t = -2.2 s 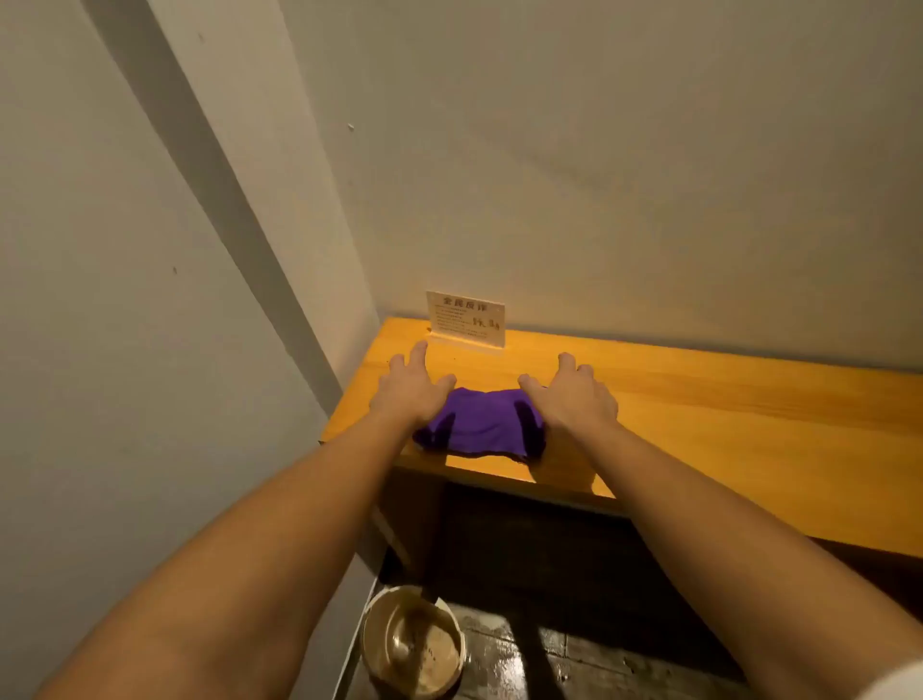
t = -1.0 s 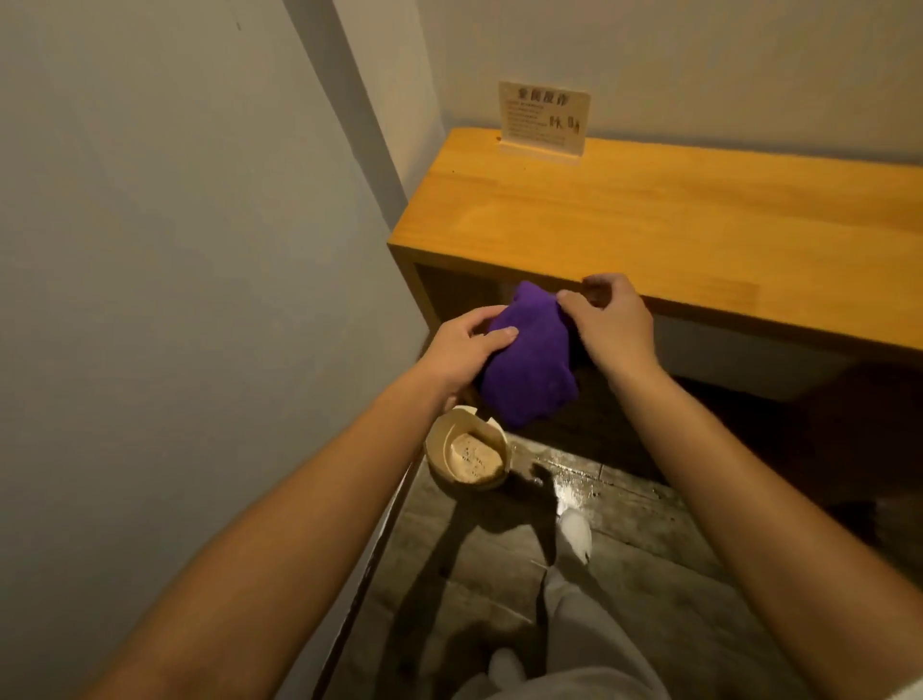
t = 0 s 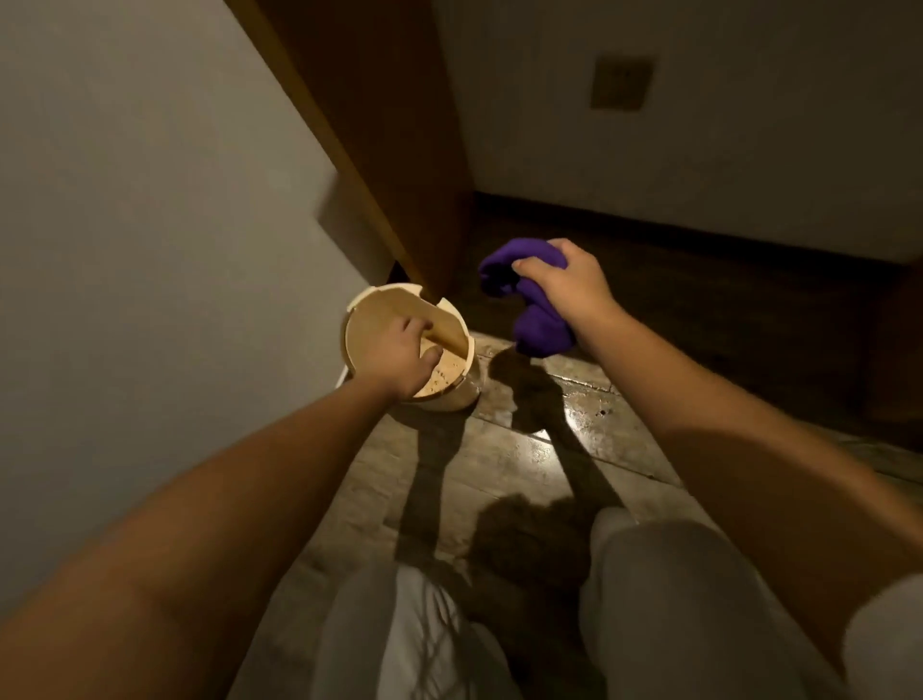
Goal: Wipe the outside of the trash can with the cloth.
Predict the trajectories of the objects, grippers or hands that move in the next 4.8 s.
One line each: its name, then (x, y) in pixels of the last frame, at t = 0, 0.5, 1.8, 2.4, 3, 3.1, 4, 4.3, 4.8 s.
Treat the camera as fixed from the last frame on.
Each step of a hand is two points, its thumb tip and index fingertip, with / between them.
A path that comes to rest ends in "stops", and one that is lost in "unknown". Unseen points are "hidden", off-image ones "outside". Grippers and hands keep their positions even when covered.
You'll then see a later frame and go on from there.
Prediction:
purple cloth: (528, 293) (518, 336) (507, 392) (500, 404) (560, 388) (521, 388) (520, 374) (561, 367) (546, 338)
beige trash can: (412, 348) (418, 355) (509, 394) (514, 399) (510, 394) (509, 396) (527, 381) (512, 382) (522, 382)
left hand: (440, 344)/(428, 325) (473, 373)/(466, 354) (455, 357)/(476, 365) (453, 359)/(480, 371) (464, 366)/(472, 379) (470, 365)/(478, 375) (477, 357)/(494, 349) (457, 357)/(469, 353) (458, 353)/(479, 350)
right hand: (515, 259)/(529, 249) (504, 308)/(511, 295) (470, 375)/(474, 351) (468, 367)/(471, 346) (546, 354)/(554, 340) (500, 355)/(505, 335) (490, 359)/(493, 334) (545, 357)/(553, 340) (525, 330)/(531, 308)

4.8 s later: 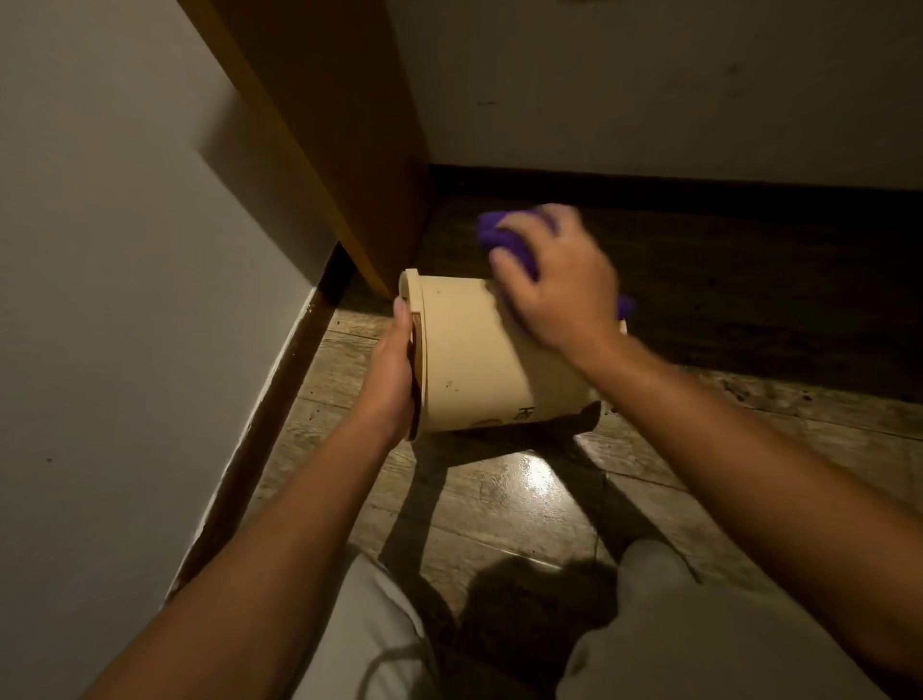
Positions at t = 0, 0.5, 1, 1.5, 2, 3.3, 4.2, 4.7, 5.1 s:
purple cloth: (537, 263) (564, 343) (591, 322) (634, 344) (484, 368) (580, 370) (613, 330) (524, 323) (494, 420)
beige trash can: (505, 354) (506, 358) (516, 361) (506, 366) (521, 382) (495, 405) (490, 373) (499, 377) (508, 385)
left hand: (402, 304)/(438, 308) (425, 317)/(439, 305) (434, 319)/(457, 322) (415, 308)/(438, 319) (417, 311)/(460, 319) (397, 325)/(412, 336) (399, 318)/(414, 316) (412, 305)/(443, 319) (401, 316)/(423, 340)
right hand: (502, 251)/(509, 225) (532, 277)/(536, 273) (565, 272)/(573, 248) (624, 291)/(637, 271) (441, 352)/(447, 303) (556, 383)/(572, 358) (606, 285)/(621, 266) (495, 304)/(512, 268) (442, 454)/(426, 409)

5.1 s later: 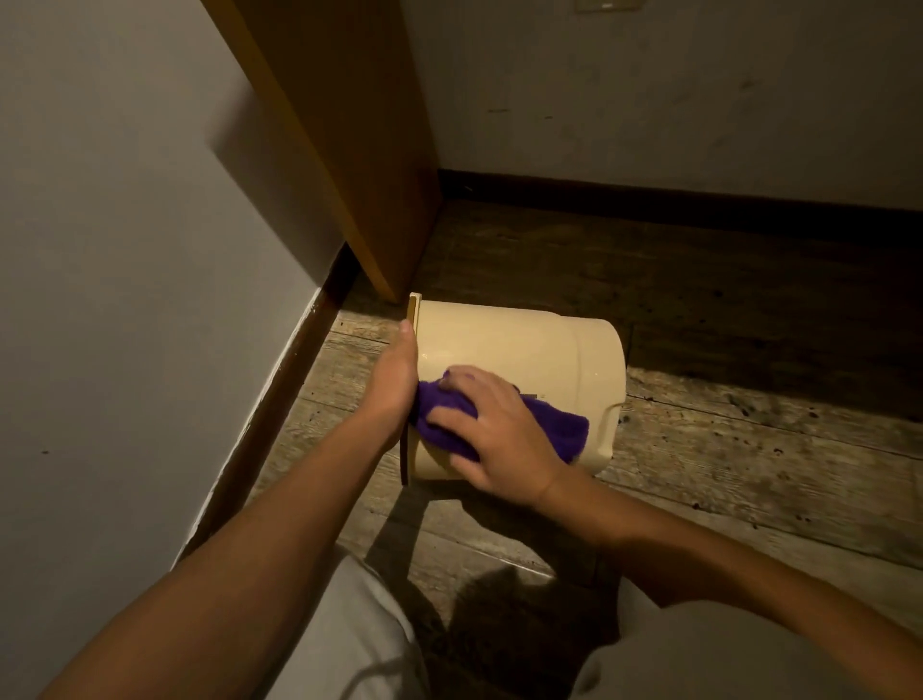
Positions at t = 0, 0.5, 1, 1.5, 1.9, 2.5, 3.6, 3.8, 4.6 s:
purple cloth: (498, 424) (524, 434) (525, 350) (635, 338) (549, 345) (467, 357) (516, 340) (581, 363) (610, 385)
beige trash can: (512, 390) (515, 393) (518, 393) (521, 381) (488, 389) (505, 383) (499, 376) (491, 377) (499, 379)
left hand: (407, 316)/(427, 342) (418, 315)/(435, 333) (425, 315)/(450, 342) (476, 369)/(468, 323) (481, 401)/(470, 324) (428, 327)/(452, 320) (414, 330)/(429, 328) (404, 339)/(420, 337) (408, 332)/(422, 346)
right hand: (443, 458)/(428, 412) (524, 380)/(520, 361) (502, 327)/(511, 299) (633, 288)/(653, 273) (534, 295)/(558, 273) (438, 334)/(446, 292) (486, 326)/(497, 298) (558, 330)/(578, 314) (585, 342)/(600, 329)

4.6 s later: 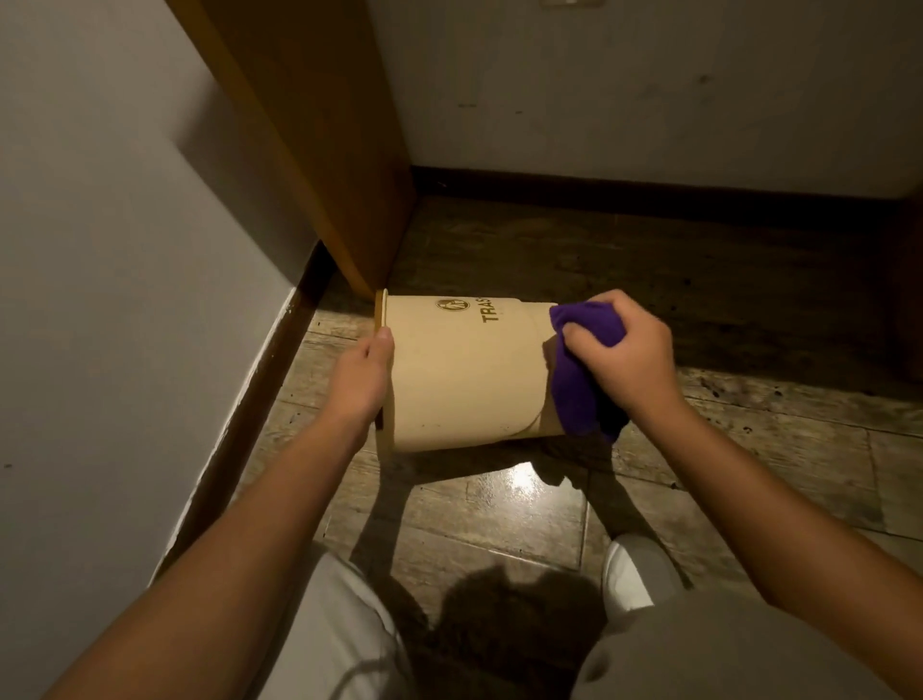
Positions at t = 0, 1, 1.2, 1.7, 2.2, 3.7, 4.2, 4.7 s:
purple cloth: (587, 369) (507, 314) (441, 343) (592, 362) (550, 310) (531, 437) (549, 336) (504, 326)
beige trash can: (479, 369) (484, 355) (491, 351) (478, 351) (468, 357) (459, 350) (459, 396) (458, 380)
left hand: (386, 326)/(402, 340) (388, 306)/(439, 321) (377, 308)/(430, 322) (388, 315)/(415, 332) (390, 309)/(415, 322) (368, 307)/(383, 313) (415, 325)/(419, 329) (378, 307)/(397, 310)
right hand: (562, 329)/(576, 315) (465, 341)/(484, 293) (408, 377)/(415, 321) (595, 339)/(629, 317) (548, 253)/(567, 240) (504, 399)/(514, 378) (538, 283)/(563, 262) (486, 291)/(508, 248)

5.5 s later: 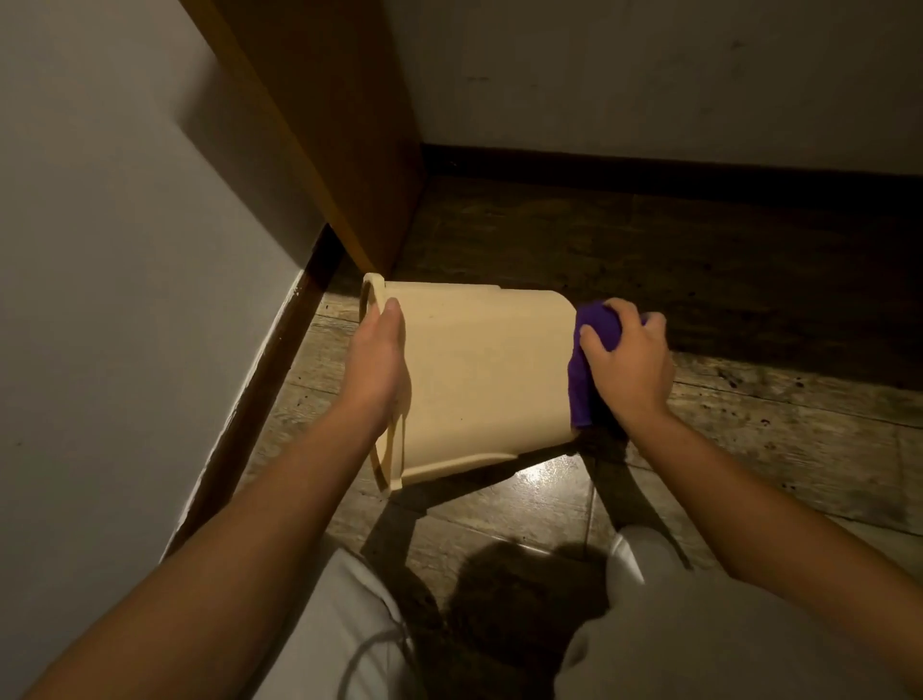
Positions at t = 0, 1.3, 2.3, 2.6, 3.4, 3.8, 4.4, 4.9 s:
purple cloth: (596, 364) (524, 301) (510, 471) (546, 366) (469, 344) (603, 373) (541, 345) (523, 390)
beige trash can: (470, 378) (486, 374) (460, 362) (456, 373) (477, 359) (465, 361) (458, 349) (403, 321)
left hand: (391, 300)/(406, 304) (438, 308)/(458, 311) (417, 318)/(408, 289) (423, 423)/(426, 396) (419, 316)/(434, 316) (389, 311)/(394, 311) (403, 321)/(403, 304) (406, 272)/(400, 257)
right hand: (588, 324)/(613, 302) (503, 299)/(522, 268) (489, 462)/(490, 428) (537, 325)/(549, 304) (442, 337)/(464, 289) (606, 318)/(633, 309) (519, 335)/(547, 294) (474, 353)/(481, 292)

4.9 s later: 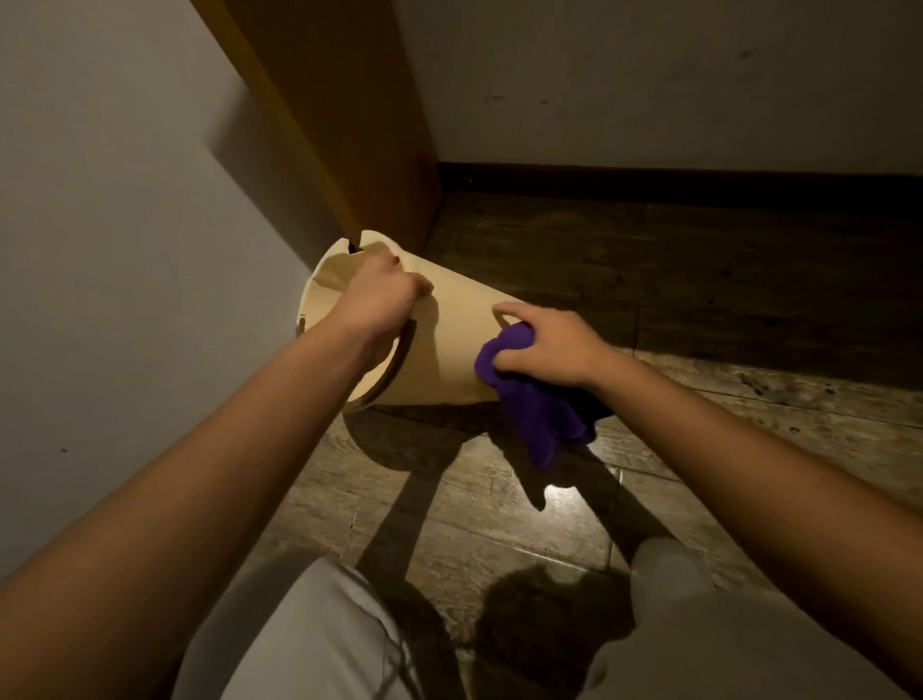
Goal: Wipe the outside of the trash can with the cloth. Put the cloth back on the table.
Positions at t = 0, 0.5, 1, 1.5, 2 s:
purple cloth: (539, 397) (512, 411) (565, 207) hidden hidden
beige trash can: (421, 329) (368, 332) (347, 298) stops
left hand: (423, 282)/(417, 269) (455, 309)/(418, 271) (481, 138)/(512, 207) unknown
right hand: (490, 360)/(496, 301) (461, 386)/(461, 330) (535, 169)/(532, 105) unknown

